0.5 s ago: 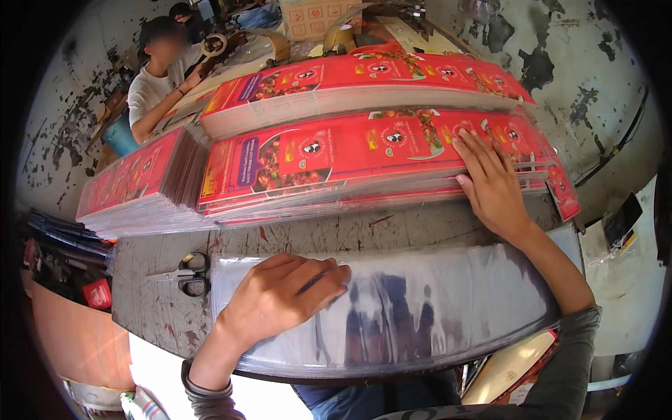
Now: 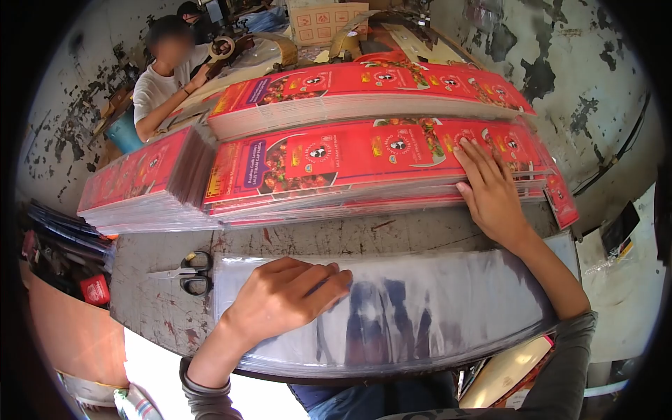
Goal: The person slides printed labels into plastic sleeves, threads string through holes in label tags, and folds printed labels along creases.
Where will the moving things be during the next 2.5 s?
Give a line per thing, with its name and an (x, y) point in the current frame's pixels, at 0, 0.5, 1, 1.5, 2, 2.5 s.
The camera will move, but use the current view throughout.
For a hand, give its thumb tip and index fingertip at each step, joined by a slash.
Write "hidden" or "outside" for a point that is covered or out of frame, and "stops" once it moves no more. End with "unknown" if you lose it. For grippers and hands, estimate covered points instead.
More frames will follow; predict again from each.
long red printed label: (373, 77) (373, 77) (361, 79) (392, 147) (387, 323) (382, 322)
left hand: (339, 289)/(339, 279) (336, 288)/(338, 278) (319, 268)/(320, 258) (170, 200)/(185, 176) (220, 333)/(203, 305) (345, 345)/(335, 301)
right hand: (463, 184)/(462, 151) (467, 178)/(465, 145) (445, 107)/(430, 77) (520, 173)/(498, 143) (486, 389)/(489, 333) (380, 369)/(404, 297)

